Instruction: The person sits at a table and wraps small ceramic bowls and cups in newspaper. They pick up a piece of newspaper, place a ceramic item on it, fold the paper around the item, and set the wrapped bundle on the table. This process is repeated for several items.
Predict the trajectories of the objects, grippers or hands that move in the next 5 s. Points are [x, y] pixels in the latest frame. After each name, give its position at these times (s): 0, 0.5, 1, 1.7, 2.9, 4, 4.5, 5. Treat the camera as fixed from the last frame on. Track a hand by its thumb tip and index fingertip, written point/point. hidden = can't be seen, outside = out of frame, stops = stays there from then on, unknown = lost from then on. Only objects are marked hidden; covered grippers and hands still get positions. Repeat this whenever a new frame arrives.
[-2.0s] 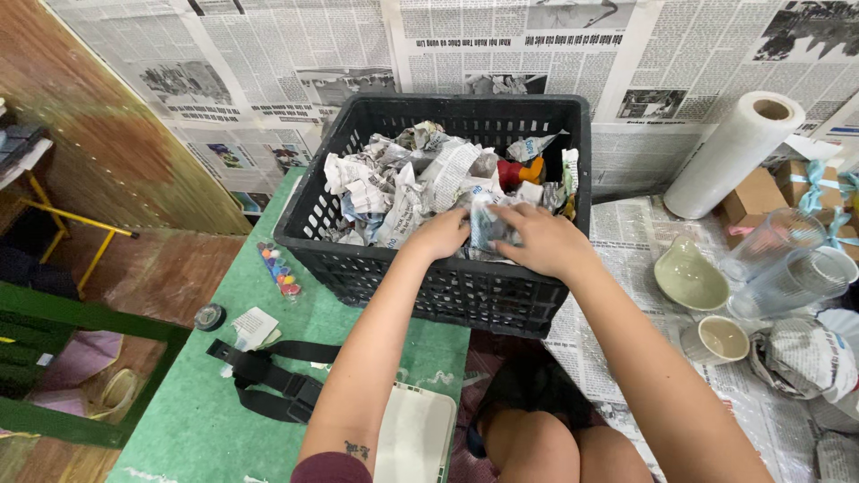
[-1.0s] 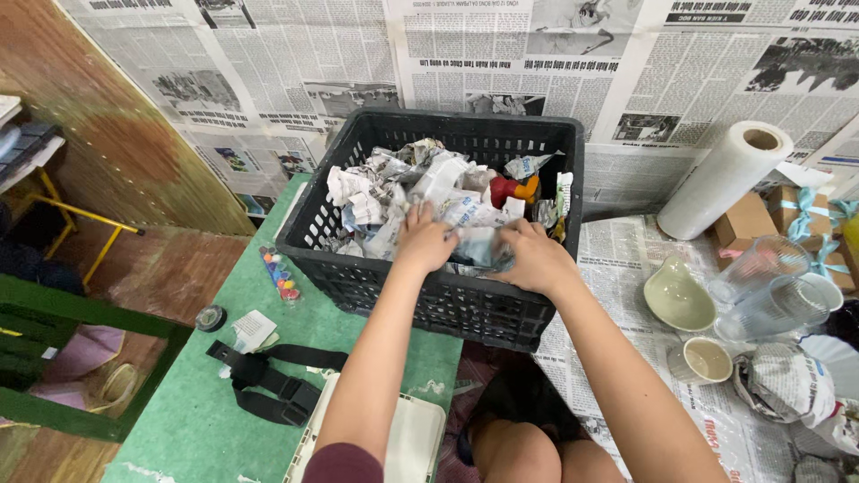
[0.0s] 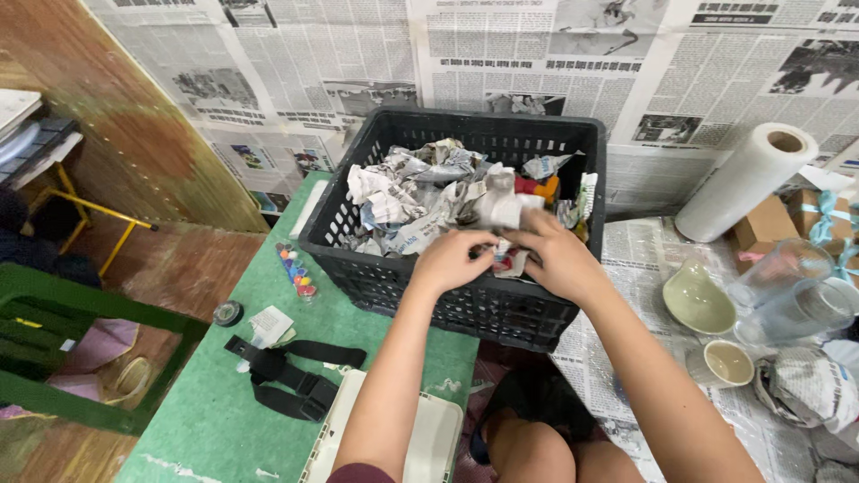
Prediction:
newspaper sheet with blue print: hidden hidden hidden hidden [475, 250] [555, 298] [611, 442] outside
crumpled newspaper with red and blue lettering: [505, 221] hidden hidden hidden hidden [524, 233] stops
bunch of crumpled newspaper scraps: [413, 195] [425, 200] [436, 195] [436, 200] [444, 210] stops
left hand: [491, 255]/[495, 244] [454, 229]/[454, 240] [508, 248]/[511, 241] [483, 250]/[489, 241] [426, 224]/[433, 209] [523, 362]/[519, 316] [579, 441]/[577, 400] [586, 476]/outside
right hand: [525, 262]/[512, 228] [515, 257]/[533, 267] [506, 247]/[502, 209] [494, 261]/[486, 203] [499, 270]/[509, 253] [546, 331]/[564, 284] [638, 446]/[630, 425] outside

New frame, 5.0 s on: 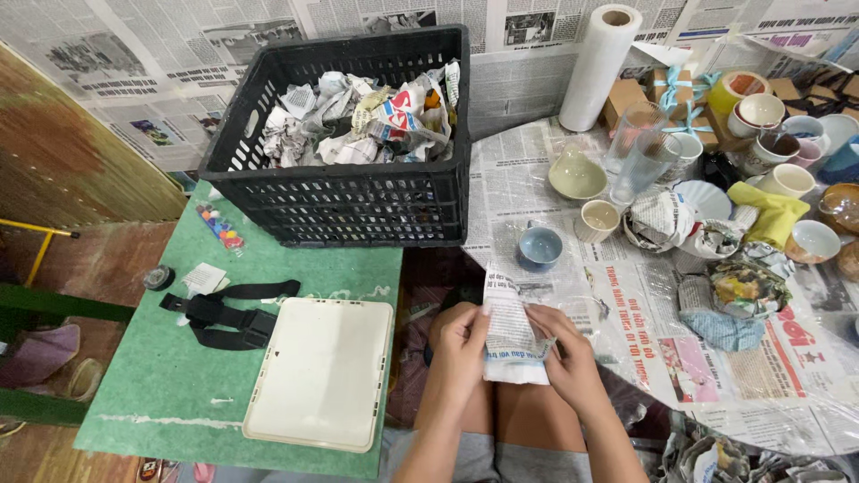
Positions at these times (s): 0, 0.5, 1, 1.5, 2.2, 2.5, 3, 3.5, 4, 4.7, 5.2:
newspaper sheet with blue print: [511, 330] [505, 344] [538, 350] [531, 321] [481, 321] [507, 342] [497, 365] [499, 361] [502, 352] [496, 364] [496, 373]
left hand: [486, 311]/[495, 322] [489, 324]/[486, 344] [497, 356]/[475, 323] [522, 370]/[512, 349] [475, 341]/[490, 331] [447, 330]/[455, 322] [418, 339]/[404, 318] [426, 323]/[422, 328] [485, 337]/[482, 312] [499, 331]/[488, 299] [527, 369]/[530, 336]
right hand: [540, 343]/[528, 308] [528, 372]/[529, 355] [596, 334]/[594, 330] [571, 342]/[568, 333] [530, 369]/[525, 349] [588, 333]/[581, 328] [567, 326]/[570, 321] [559, 328]/[562, 323] [557, 337]/[558, 317] [535, 358]/[544, 326] [558, 345]/[561, 325]

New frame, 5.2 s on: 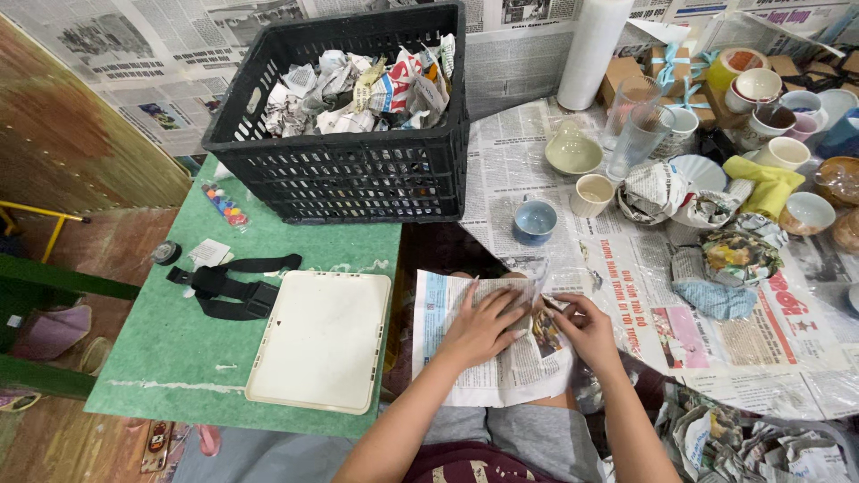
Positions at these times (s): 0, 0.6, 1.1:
right hand: [552, 315]/[555, 297] [541, 298]/[563, 273] [550, 287]/[557, 281]

